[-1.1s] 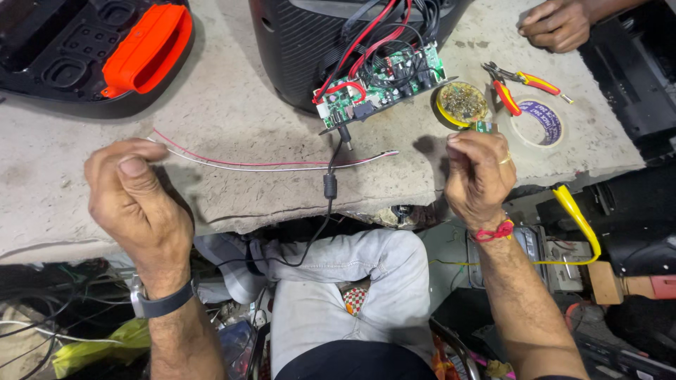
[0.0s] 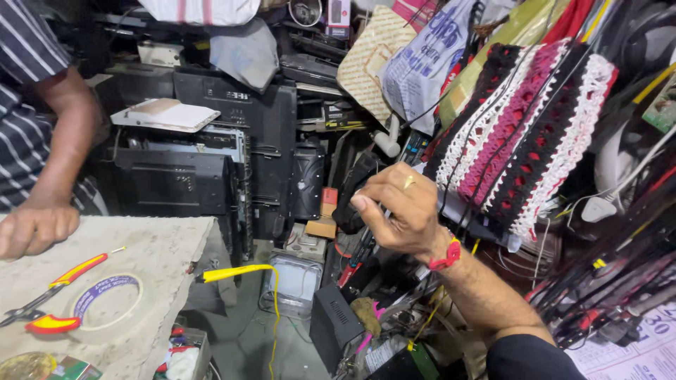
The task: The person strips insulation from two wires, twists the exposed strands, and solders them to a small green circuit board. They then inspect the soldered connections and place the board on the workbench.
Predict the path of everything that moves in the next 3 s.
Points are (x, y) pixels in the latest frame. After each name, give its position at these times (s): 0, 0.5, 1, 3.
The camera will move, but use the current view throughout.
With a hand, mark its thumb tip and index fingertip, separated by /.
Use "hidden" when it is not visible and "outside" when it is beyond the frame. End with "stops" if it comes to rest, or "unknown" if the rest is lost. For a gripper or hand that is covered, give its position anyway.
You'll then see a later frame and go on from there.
right hand: (357, 198)/(362, 199) (327, 277)/(340, 270) (367, 132)/(369, 130) (330, 321)/(323, 334)

